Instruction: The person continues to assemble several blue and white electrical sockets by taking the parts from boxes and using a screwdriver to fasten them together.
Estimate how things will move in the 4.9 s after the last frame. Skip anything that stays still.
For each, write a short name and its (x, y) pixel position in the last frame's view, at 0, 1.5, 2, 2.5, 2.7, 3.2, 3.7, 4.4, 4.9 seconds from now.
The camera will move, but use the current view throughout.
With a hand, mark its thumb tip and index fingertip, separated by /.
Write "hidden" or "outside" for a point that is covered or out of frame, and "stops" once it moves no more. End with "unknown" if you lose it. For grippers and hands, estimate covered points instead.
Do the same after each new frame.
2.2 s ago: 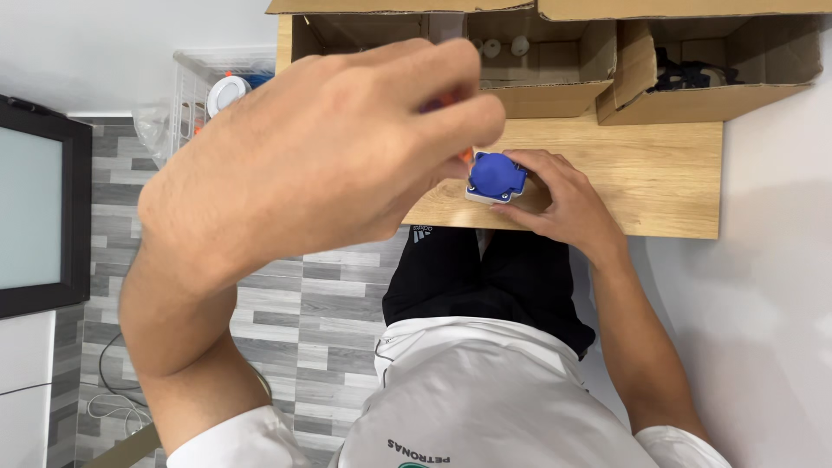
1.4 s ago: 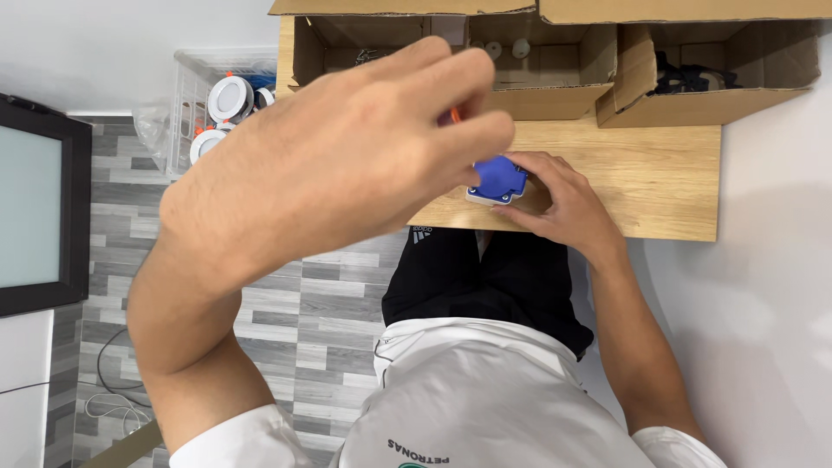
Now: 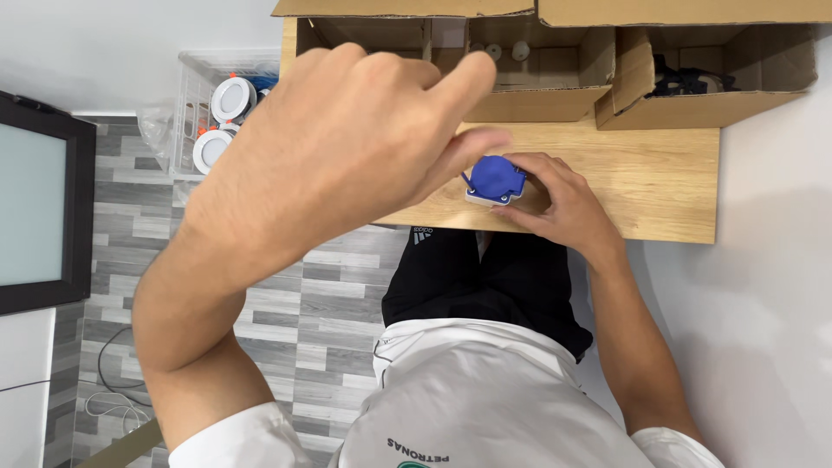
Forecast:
orange-handled screwdriver: (463, 174) (478, 140) (460, 123) (461, 121) (461, 121) (464, 100) (472, 124) (459, 143) (476, 133)
left hand: (506, 137)/(434, 99) (412, 150)/(479, 171) (410, 133)/(444, 151) (522, 163)/(454, 112) (430, 139)/(463, 145) (505, 180)/(477, 111) (425, 136)/(494, 150) (500, 156)/(493, 105) (482, 143)/(513, 91)

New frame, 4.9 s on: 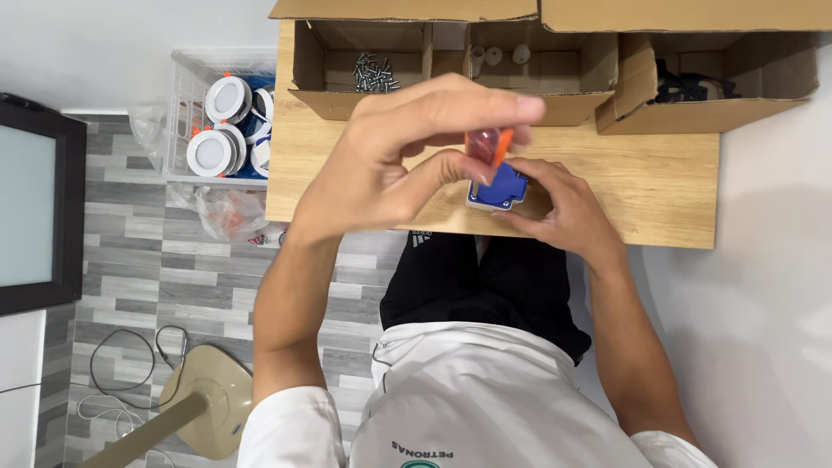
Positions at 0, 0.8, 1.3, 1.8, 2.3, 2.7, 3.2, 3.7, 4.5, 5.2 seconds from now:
orange-handled screwdriver: (486, 149) (305, 115) outside outside (321, 18) (276, 61) (361, 220) (372, 254) (379, 277) (390, 272)
small metal screw: hidden hidden hidden hidden hidden (400, 12) (521, 192) (519, 237) (521, 260) (521, 266)
left hand: (493, 160)/(525, 108) (269, 85)/(369, 169) (242, 17)/outside (325, 13)/outside (338, 30)/outside (273, 83)/(180, 77) (316, 242)/(229, 226) (325, 266)/(257, 249) (332, 283)/(269, 268) (357, 277)/(282, 262)
right hand: (499, 216)/(507, 165) (500, 215)/(504, 164) (491, 208)/(503, 152) (495, 201)/(505, 150) (496, 201)/(506, 147) (495, 208)/(508, 149) (531, 221)/(543, 182) (523, 242)/(524, 233) (530, 264)/(527, 257) (529, 271)/(527, 262)

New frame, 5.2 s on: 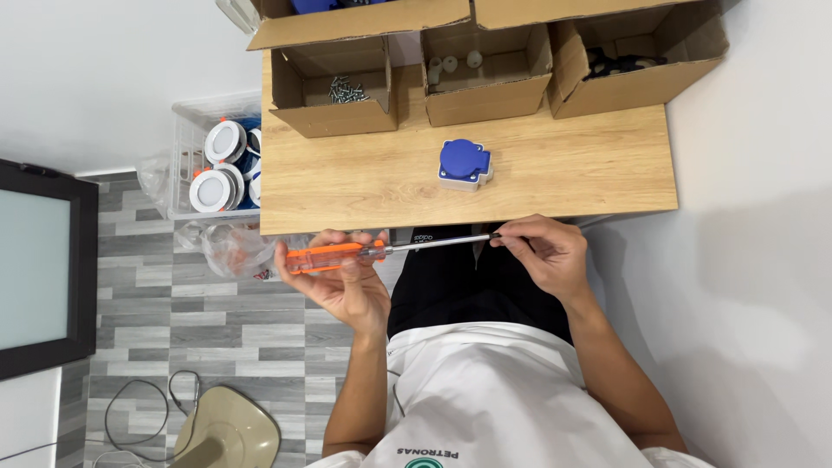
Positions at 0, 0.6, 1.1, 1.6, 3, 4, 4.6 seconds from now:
orange-handled screwdriver: (374, 251) (346, 243) (274, 159) (328, 98) (384, 78) (387, 85) (387, 88)
small metal screw: (497, 235) (467, 206) (401, 134) (405, 137) (412, 151) stops
left hand: (343, 256)/(274, 250) (332, 264)/(235, 255) (295, 165)/(138, 160) (358, 110)/(248, 42) (400, 91)/outside (428, 99)/(381, 4) (427, 111)/(379, 20)
right hand: (506, 239)/(502, 230) (470, 207)/(464, 183) (444, 179)/(471, 137) (456, 194)/(460, 119) (447, 193)/(450, 134) stops

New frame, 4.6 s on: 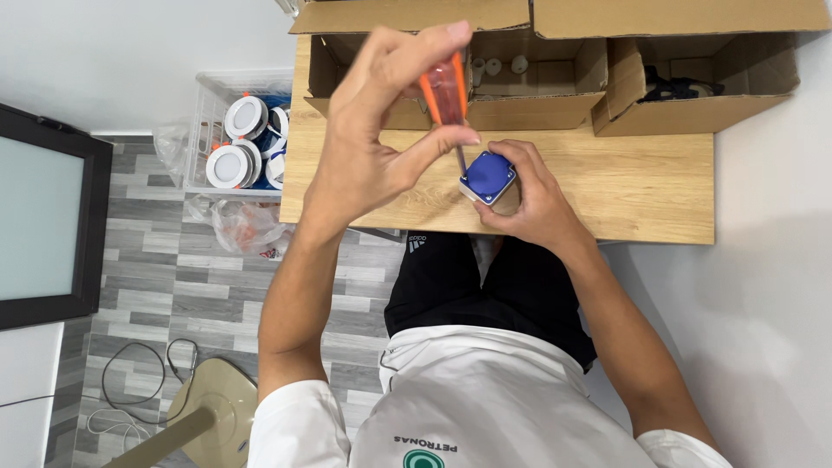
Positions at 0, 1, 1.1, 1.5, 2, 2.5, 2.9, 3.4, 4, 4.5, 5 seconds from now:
left hand: (486, 134)/(456, 38) (494, 129)/(446, 35) (488, 122)/(448, 32) (488, 132)/(447, 45) (493, 140)/(454, 45) (493, 137)/(463, 57) (465, 124)/(458, 56) (467, 128)/(447, 49) (488, 135)/(446, 41) (483, 132)/(454, 46) (480, 135)/(453, 44)

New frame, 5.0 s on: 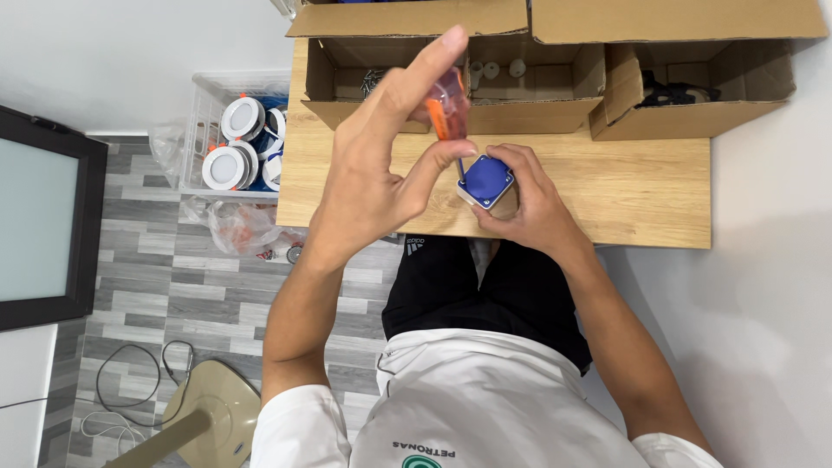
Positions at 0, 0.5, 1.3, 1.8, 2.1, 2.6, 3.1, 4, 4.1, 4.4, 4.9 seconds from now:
left hand: (478, 139)/(450, 49) (465, 135)/(451, 52) (489, 143)/(460, 63) (489, 146)/(454, 66) (489, 151)/(457, 69) (494, 158)/(453, 72) (493, 145)/(453, 68) (494, 145)/(455, 64) (489, 141)/(456, 61) (491, 150)/(455, 63) (461, 138)/(459, 56)

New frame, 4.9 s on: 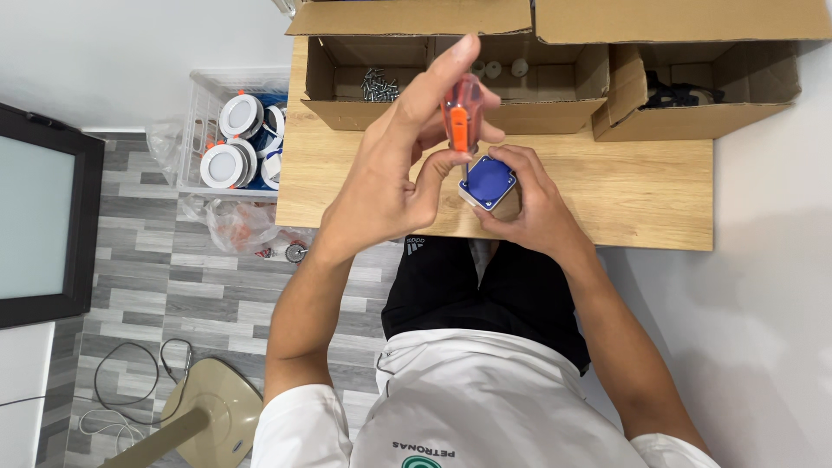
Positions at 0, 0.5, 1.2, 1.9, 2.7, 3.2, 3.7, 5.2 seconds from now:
orange-handled screwdriver: (463, 126) (465, 122) (470, 146) (436, 130) (442, 164) stops
blue and white electrical socket: (487, 183) (488, 184) (494, 186) (493, 179) (513, 236) (494, 258) (507, 262) (462, 214)
left hand: (464, 140)/(464, 58) (475, 136)/(457, 65) (472, 153)/(446, 97) (435, 128)/(440, 95) (469, 176)/(476, 158) (468, 246)/(493, 217) (499, 307)/(497, 255) (472, 248)/(459, 185)
right hand: (476, 211)/(489, 153) (478, 213)/(489, 152) (486, 214)/(492, 147) (480, 201)/(498, 145) (513, 258)/(523, 222) (503, 270)/(486, 272) (512, 273)/(525, 213) (475, 244)/(481, 181)

